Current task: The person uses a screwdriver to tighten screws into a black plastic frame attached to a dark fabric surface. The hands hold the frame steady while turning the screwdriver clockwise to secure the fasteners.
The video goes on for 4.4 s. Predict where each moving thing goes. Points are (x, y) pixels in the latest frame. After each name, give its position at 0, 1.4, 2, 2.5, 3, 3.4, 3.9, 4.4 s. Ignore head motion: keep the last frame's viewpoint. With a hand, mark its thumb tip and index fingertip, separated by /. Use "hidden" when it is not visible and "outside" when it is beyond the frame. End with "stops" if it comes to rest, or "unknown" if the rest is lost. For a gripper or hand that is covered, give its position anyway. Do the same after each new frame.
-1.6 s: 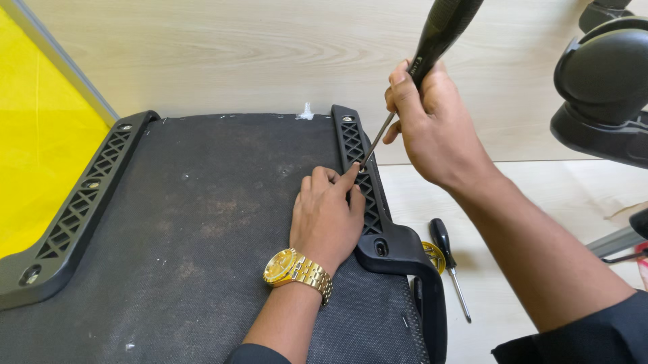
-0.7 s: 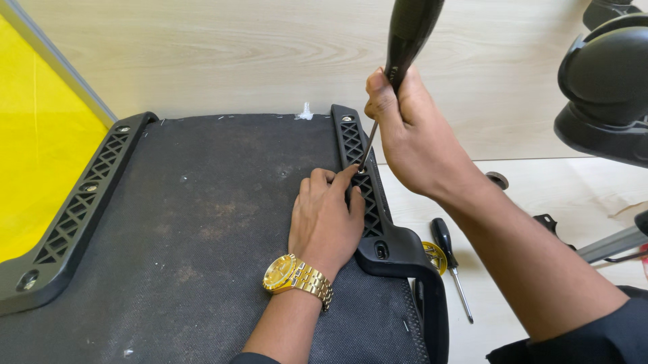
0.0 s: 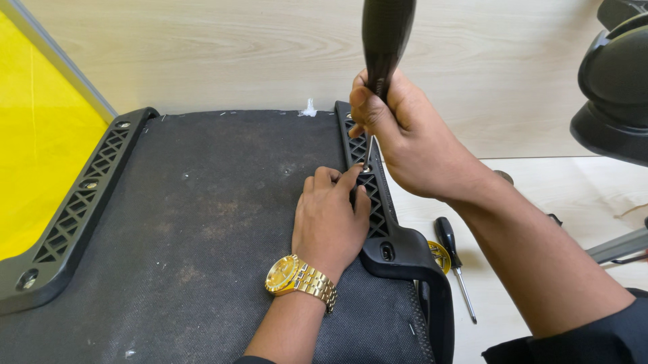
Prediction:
large black-handled screwdriver: (382, 63) (400, 48) (402, 44) (426, 42) (408, 42) (420, 39) (417, 43) (421, 46)
left hand: (363, 190)/(355, 166) (360, 189)/(354, 167) (372, 164)/(365, 159) (372, 163)/(364, 162) (372, 164)/(362, 163) (356, 160)/(362, 157) (357, 167)/(363, 160) (363, 171)/(363, 164)
right hand: (360, 98)/(353, 107) (376, 57)/(390, 91) (377, 47)/(375, 88) (384, 67)/(412, 58) (381, 79)/(378, 61) (390, 73)/(395, 59) (384, 85)/(398, 76) (380, 84)/(407, 77)

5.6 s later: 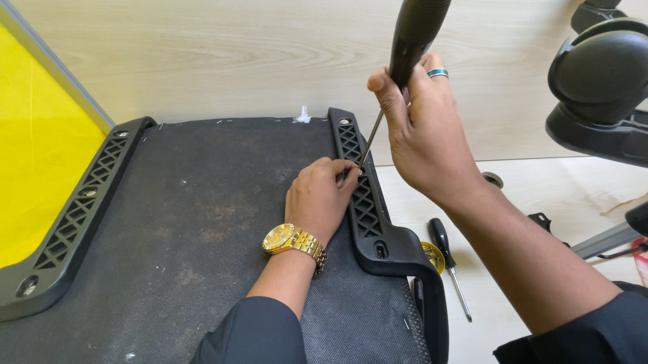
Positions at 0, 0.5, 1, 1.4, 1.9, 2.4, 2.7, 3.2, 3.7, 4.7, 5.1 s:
large black-handled screwdriver: (405, 61) (412, 63) (389, 64) (381, 62) (398, 67) (387, 72) (368, 75) (364, 70) (387, 65) (401, 59) (395, 61)
right hand: (373, 76)/(375, 84) (378, 84)/(390, 75) (375, 95)/(372, 79) (377, 98)/(360, 68) (379, 93)/(371, 67) (351, 97)/(362, 83) (353, 116)/(368, 83) (347, 103)/(360, 89) (356, 85)/(364, 75) (386, 82)/(383, 54) (369, 77)/(371, 66)

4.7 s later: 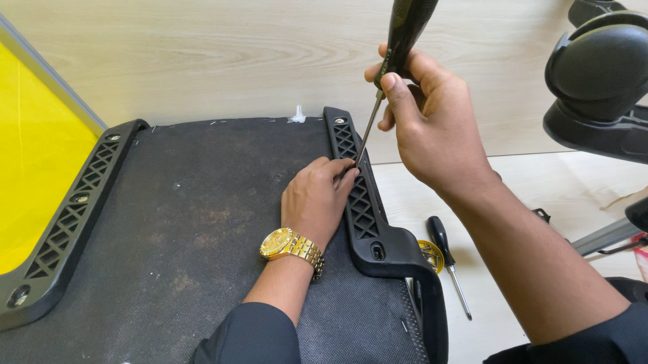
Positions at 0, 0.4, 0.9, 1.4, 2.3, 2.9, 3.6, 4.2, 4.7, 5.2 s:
large black-handled screwdriver: (397, 55) (391, 57) (388, 61) (405, 63) (405, 62) (392, 56) (392, 49) (390, 50) (402, 51) (411, 52)
right hand: (382, 79)/(378, 50) (364, 74)/(366, 63) (376, 81)/(375, 59) (374, 85)/(384, 72) (390, 84)/(380, 56) (372, 92)/(368, 58) (372, 82)/(365, 69) (378, 89)/(365, 68) (389, 80)/(369, 72) (382, 78)/(387, 60)

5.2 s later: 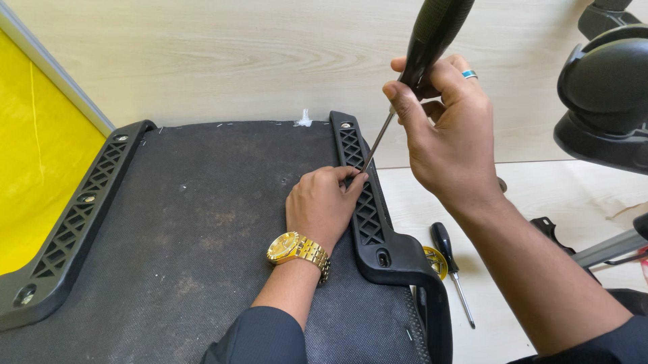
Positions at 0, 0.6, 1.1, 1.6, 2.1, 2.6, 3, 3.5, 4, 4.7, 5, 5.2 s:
large black-handled screwdriver: (419, 63) (413, 64) (394, 63) (403, 63) (399, 63) (425, 64) (424, 61) (417, 63) (405, 67) (387, 60) (400, 64) (395, 67)
left hand: (365, 178)/(356, 176) (367, 176)/(356, 181) (367, 176)/(354, 179) (363, 180)/(356, 182) (360, 180)/(356, 179) (359, 181)/(353, 176) (348, 174)/(353, 168) (352, 177)/(355, 172) (355, 178)/(356, 174) stops
right hand: (389, 87)/(394, 70) (393, 98)/(394, 62) (383, 103)/(375, 69) (388, 97)/(387, 75) (373, 95)/(388, 89) (393, 81)/(399, 81) (389, 82)/(397, 82) (387, 86)/(397, 75) (377, 88)/(385, 73) (375, 83)/(372, 69) (384, 75)/(373, 73) (370, 89)/(381, 91)

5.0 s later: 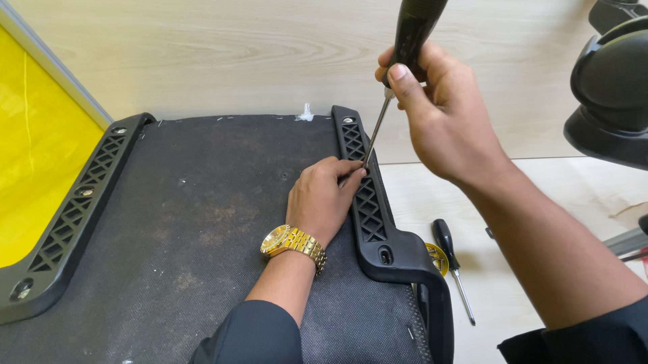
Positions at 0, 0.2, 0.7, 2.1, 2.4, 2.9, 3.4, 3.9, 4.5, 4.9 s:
large black-handled screwdriver: (406, 53) (400, 56) (403, 52) (434, 59) (432, 56) (404, 56) (420, 54) (421, 54) (429, 54) (434, 51)
right hand: (389, 64)/(378, 62) (374, 79)/(385, 82) (377, 76)/(387, 60) (397, 96)/(400, 72) (396, 83)/(403, 63) (377, 78)/(401, 54) (401, 74)/(400, 57) (389, 71)/(400, 55) (409, 78)/(418, 62) (409, 80)/(417, 69)

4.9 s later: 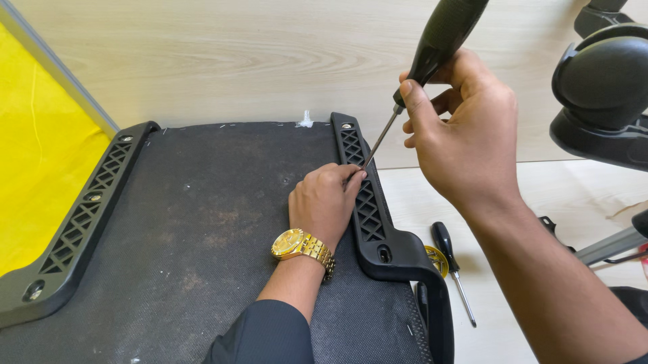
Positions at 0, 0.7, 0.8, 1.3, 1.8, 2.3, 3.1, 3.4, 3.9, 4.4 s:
large black-handled screwdriver: (427, 59) (388, 54) (383, 53) (410, 59) (399, 59) (417, 57) (403, 60) (399, 60) (390, 60) (406, 59)
right hand: (404, 85)/(412, 75) (375, 81)/(383, 62) (374, 82)/(379, 66) (372, 77)/(394, 59) (385, 71)/(391, 53) (406, 60)/(399, 54) (373, 72)/(383, 53) (373, 70)/(381, 55) (365, 72)/(375, 63) (377, 66)/(393, 46)

